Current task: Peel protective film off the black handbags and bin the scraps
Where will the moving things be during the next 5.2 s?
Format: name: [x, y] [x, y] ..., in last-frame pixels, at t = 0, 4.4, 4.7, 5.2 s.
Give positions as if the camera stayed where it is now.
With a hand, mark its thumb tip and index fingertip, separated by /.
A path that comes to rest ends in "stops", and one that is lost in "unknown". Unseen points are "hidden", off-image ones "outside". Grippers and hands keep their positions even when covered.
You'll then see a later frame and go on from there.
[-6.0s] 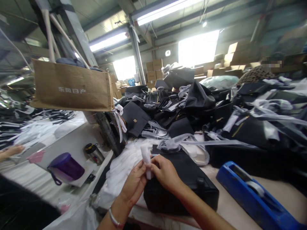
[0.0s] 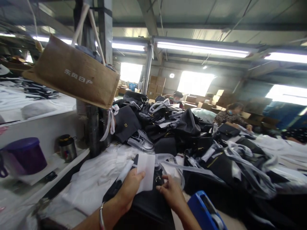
white protective wrapping sheet: [145, 172] [177, 179] [177, 180] [179, 182]
left hand: [149, 171]/[152, 168] [179, 177]/[185, 193] [181, 179]/[185, 196] [183, 178]/[182, 176]
right hand: [161, 186]/[162, 179] [184, 172]/[182, 179] [180, 171]/[179, 174] [182, 172]/[181, 174]

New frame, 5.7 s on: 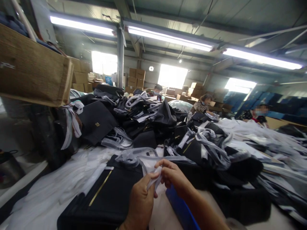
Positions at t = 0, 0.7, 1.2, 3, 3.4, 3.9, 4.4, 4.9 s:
white protective wrapping sheet: [155, 179] [158, 180] [155, 187] [155, 180] [153, 180] stops
left hand: [157, 181]/[160, 174] [159, 191]/[168, 183] [160, 179]/[164, 187] [159, 181]/[156, 191] [159, 180]/[157, 188] [159, 179]/[157, 188] [154, 176]/[155, 186] [156, 182]/[157, 188]
right hand: [161, 172]/[156, 167] [163, 171]/[160, 175] [161, 176]/[158, 174] unknown

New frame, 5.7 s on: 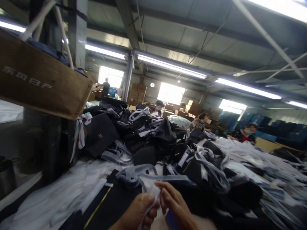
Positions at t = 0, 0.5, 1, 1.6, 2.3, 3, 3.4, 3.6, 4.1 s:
white protective wrapping sheet: [153, 197] [150, 207] [145, 206] [142, 205] [147, 207] [149, 209] [148, 201] stops
left hand: [156, 193]/[159, 206] [152, 203]/[156, 215] [144, 198]/[154, 204] [145, 202]/[152, 201] [153, 212]/[154, 202] [153, 222]/[146, 193] [153, 212]/[146, 193] [151, 213]/[146, 197] [152, 211]/[150, 205]
right hand: [161, 192]/[155, 190] [156, 187]/[156, 195] [146, 207]/[145, 203] [141, 206]/[143, 206] [150, 208]/[147, 204] [155, 216]/[149, 202] [147, 204]/[144, 205] [148, 206]/[142, 206] [150, 200]/[146, 207]

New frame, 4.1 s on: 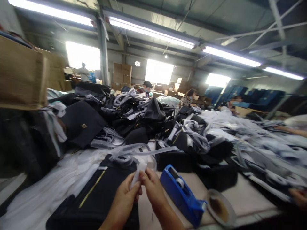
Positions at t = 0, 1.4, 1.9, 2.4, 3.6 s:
white protective wrapping sheet: [139, 174] [136, 177] [134, 176] [136, 176] [134, 181]
piece of clear tape: hidden [195, 196] [202, 205] hidden hidden
left hand: [142, 179]/[142, 174] [141, 182]/[138, 192] [140, 181]/[137, 190] [137, 182]/[136, 188] [137, 182]/[144, 181]
right hand: [140, 171]/[137, 176] [200, 198]/[204, 204] [209, 212]/[211, 220] unknown

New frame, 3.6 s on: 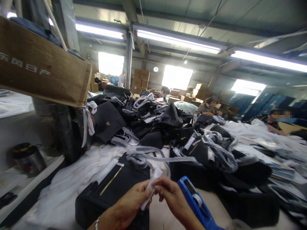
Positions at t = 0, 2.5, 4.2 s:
white protective wrapping sheet: [152, 185] [149, 175] [145, 186]
left hand: [156, 188]/[162, 189] [152, 185]/[152, 180] [148, 188]/[144, 172]
right hand: [156, 188]/[153, 188] [149, 184]/[141, 185] [156, 189]/[150, 189]

